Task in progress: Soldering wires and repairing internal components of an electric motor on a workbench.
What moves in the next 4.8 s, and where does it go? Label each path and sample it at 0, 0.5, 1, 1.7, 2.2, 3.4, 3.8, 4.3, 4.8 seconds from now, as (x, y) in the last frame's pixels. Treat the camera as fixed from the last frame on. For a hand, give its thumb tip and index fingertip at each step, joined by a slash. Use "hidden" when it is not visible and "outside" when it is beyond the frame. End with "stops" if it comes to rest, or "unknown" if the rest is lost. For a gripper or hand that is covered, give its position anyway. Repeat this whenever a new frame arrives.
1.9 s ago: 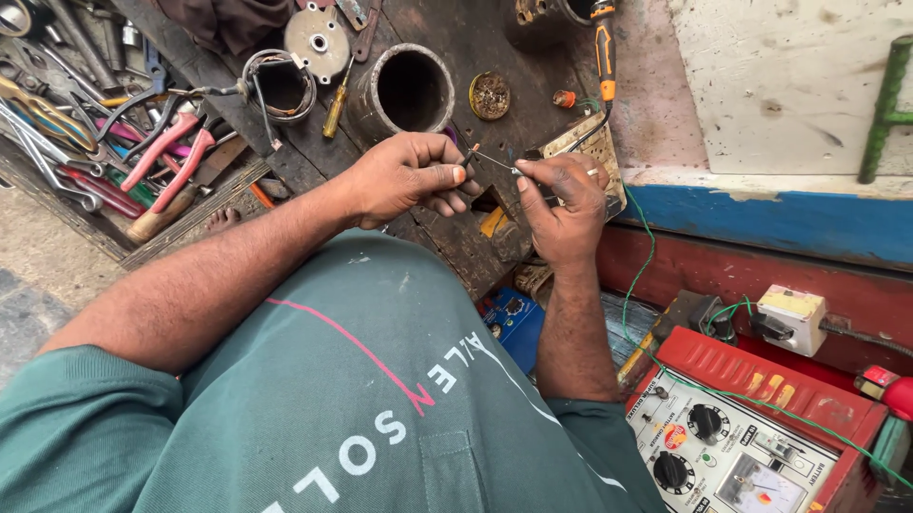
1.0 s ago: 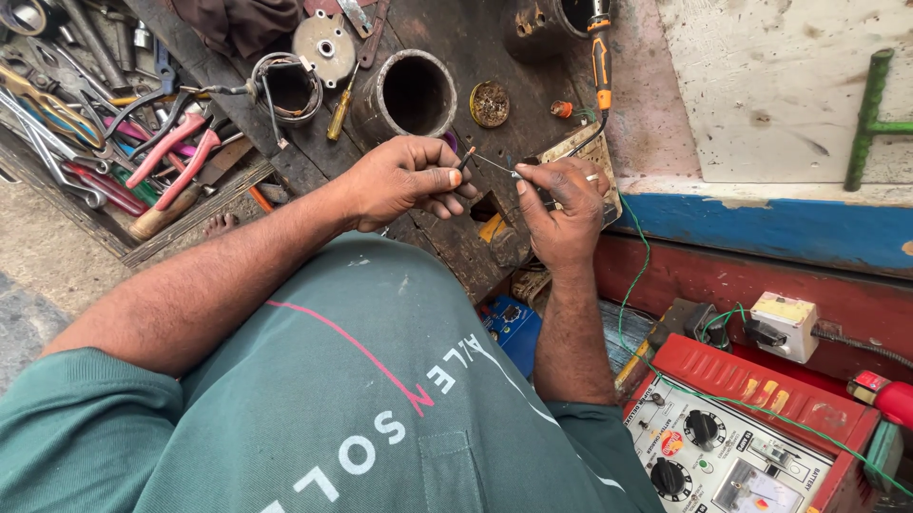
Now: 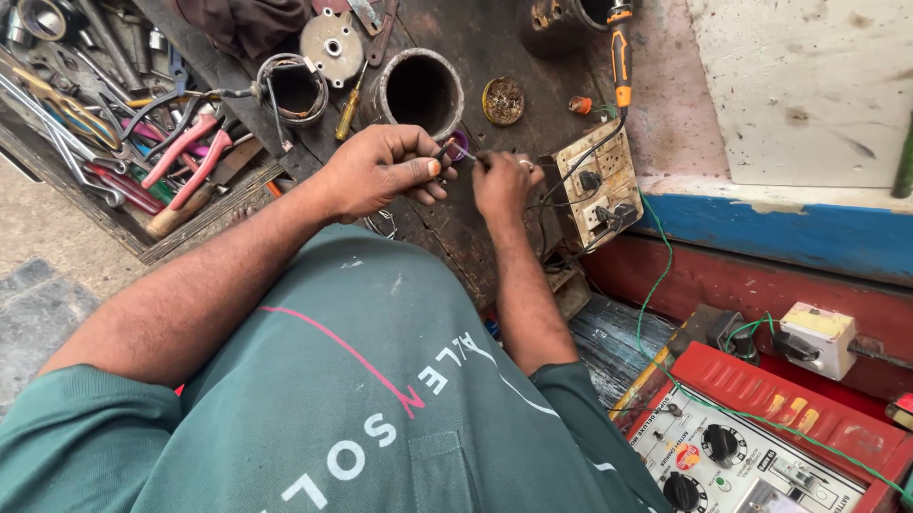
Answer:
orange and black soldering iron: (619, 17) (619, 17) (619, 17) (619, 17) (619, 17) (619, 17) (619, 17) (624, 63) (518, 216)
small carbon brush with copper lead: (444, 148) (453, 144) (460, 152) (460, 153) (424, 148) (368, 178) (371, 176) (377, 181) (394, 171)
thin metal pick: (468, 154) (507, 168) (485, 167) (483, 166) hidden (469, 215) stops
left hand: (433, 162)/(441, 165) (442, 161)/(450, 162) (448, 169)/(457, 173) (447, 169)/(457, 174) (411, 159)/(422, 160) (362, 191)/(363, 176) (362, 186)/(360, 180) (362, 190)/(360, 182) (382, 182)/(383, 171)
right hand: (475, 167)/(479, 157) (521, 189)/(523, 174) (513, 188)/(516, 173) (511, 185)/(514, 171) (496, 213)/(498, 208) (469, 190)/(482, 176) (614, 83)/(591, 65) (626, 111)/(611, 95) (539, 257)/(532, 243)

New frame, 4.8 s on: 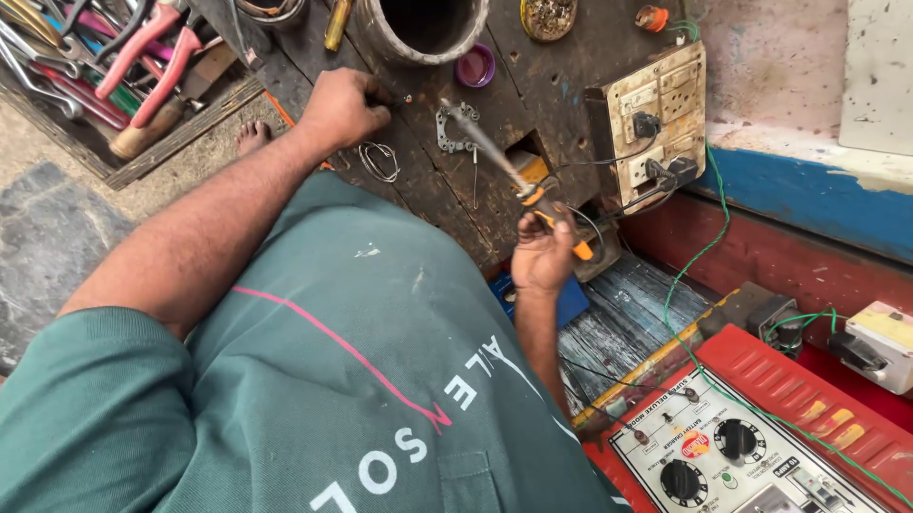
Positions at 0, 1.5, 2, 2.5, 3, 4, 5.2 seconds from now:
orange and black soldering iron: (529, 194) (492, 184) (490, 185) (487, 185) stops
left hand: (384, 112)/(387, 97) (384, 107)/(380, 107) (383, 103)/(378, 105) (384, 104)/(379, 106) (386, 102)/(379, 102) (391, 94)/(381, 93) (392, 94)/(381, 96)
right hand: (566, 222)/(561, 203) (523, 206)/(518, 191) (523, 207)/(516, 191) (520, 207)/(514, 191) (507, 213)/(510, 195) stops

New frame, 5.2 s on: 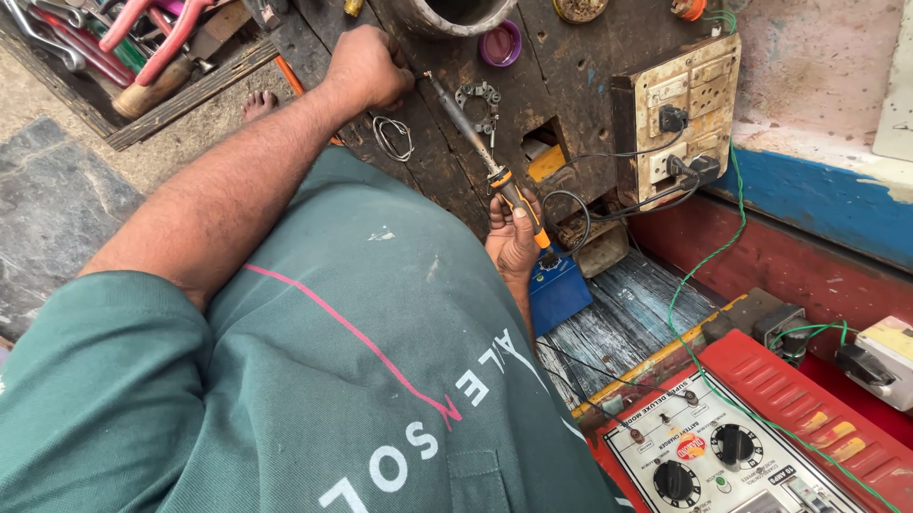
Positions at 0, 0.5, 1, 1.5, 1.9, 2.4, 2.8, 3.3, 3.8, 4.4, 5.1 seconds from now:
left hand: (408, 78)/(396, 80) (411, 83)/(409, 69) (410, 83)/(407, 69) (409, 82)/(406, 71) (410, 81)/(406, 70) (411, 80)/(406, 69) (410, 79)/(404, 68) (408, 79)/(402, 69) (408, 79)/(401, 67) (408, 77)/(402, 63) (407, 79)/(397, 59)

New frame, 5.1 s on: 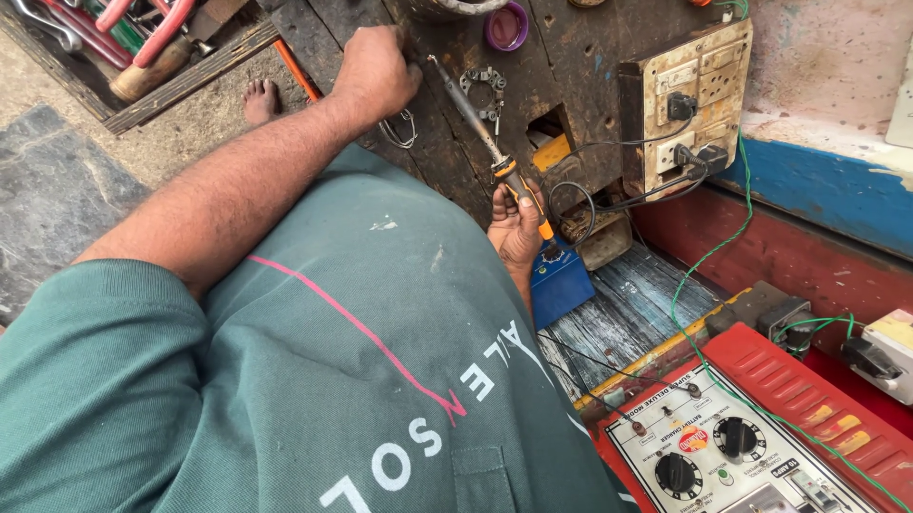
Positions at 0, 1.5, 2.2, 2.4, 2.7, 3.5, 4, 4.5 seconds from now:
orange and black soldering iron: (504, 168) (502, 167) (502, 167) (503, 167) (512, 168) (560, 182) (578, 183) (724, 79)
right hand: (524, 197)/(527, 180) (523, 197)/(525, 179) (522, 196)/(526, 177) (523, 196)/(526, 178) (533, 198)/(535, 179) (578, 215)/(579, 196) (595, 217)/(593, 198) (721, 132)/(718, 103)

